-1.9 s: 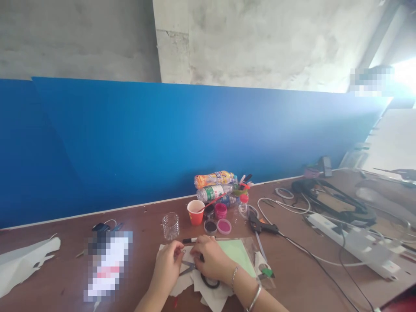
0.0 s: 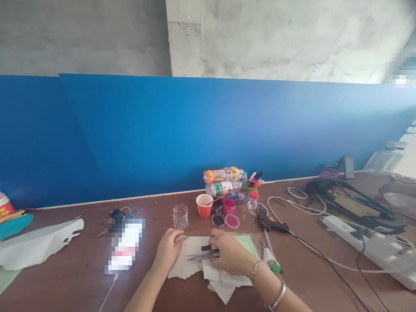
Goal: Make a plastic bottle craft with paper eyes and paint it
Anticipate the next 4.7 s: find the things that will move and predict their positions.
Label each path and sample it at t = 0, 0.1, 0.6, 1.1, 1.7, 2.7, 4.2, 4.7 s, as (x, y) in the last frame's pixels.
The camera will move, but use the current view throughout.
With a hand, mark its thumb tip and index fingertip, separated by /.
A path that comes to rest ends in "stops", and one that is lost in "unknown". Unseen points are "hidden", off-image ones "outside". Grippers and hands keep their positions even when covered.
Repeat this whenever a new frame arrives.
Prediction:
black-handled scissors: (209, 253) (214, 245) (219, 243) (218, 243) (208, 250) (221, 262) stops
white marker pen: (202, 229) (202, 229) (202, 229) (202, 229) hidden (197, 234) (214, 233) (213, 233)
small white paper square: (212, 270) (212, 270) (209, 265) (186, 249) (189, 234) (190, 262) (199, 265) (199, 265)
left hand: (180, 237)/(184, 234) (181, 237)/(184, 233) (203, 265)/(197, 271) (175, 248)/(168, 254) (182, 240)/(187, 233) (174, 257)/(171, 261) (205, 241)/(211, 247) (204, 242)/(209, 248)
right hand: (216, 255)/(215, 254) (219, 248)/(217, 247) (223, 246)/(220, 245) (222, 246)/(219, 245) (204, 276)/(206, 251) (198, 235)/(191, 239) (207, 225)/(208, 239) (208, 227)/(209, 238)

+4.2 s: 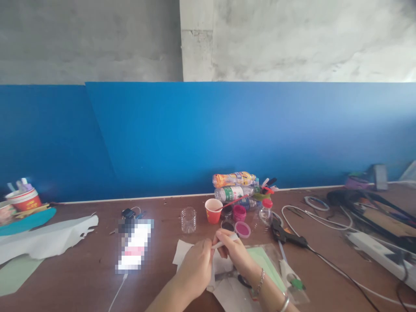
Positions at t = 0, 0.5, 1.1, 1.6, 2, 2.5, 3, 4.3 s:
white marker pen: (224, 242) (224, 242) (220, 240) (220, 242) (215, 245) (212, 246) (216, 254) (211, 251)
torn white paper sheet: (184, 256) (184, 256) (184, 256) (184, 256) (199, 272) (198, 266) stops
left hand: (214, 249)/(219, 256) (213, 250)/(218, 256) (206, 241)/(205, 226) (200, 248)/(209, 229) (189, 266)/(199, 258) (194, 276)/(196, 249) (188, 273)/(195, 254) (191, 271)/(191, 252)
right hand: (216, 232)/(216, 247) (216, 234)/(218, 245) (225, 224)/(218, 235) (217, 252)/(211, 241) (216, 260)/(208, 243) (214, 236)/(203, 244) (200, 252)/(205, 259) (200, 250)/(205, 254)

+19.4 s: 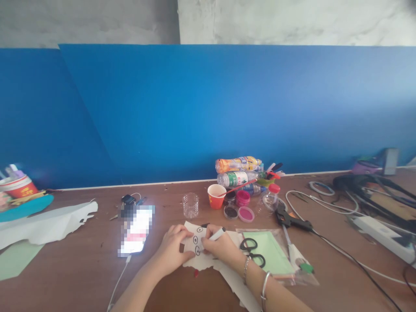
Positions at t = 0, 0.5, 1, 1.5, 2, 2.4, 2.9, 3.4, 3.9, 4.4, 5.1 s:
right hand: (205, 242)/(208, 242) (205, 242)/(208, 242) (206, 243)/(208, 243) (206, 242)/(208, 242) (205, 243)/(208, 243) (206, 242)/(208, 242) (205, 244)/(208, 243) (205, 232)/(209, 234) (204, 234)/(208, 237) stops

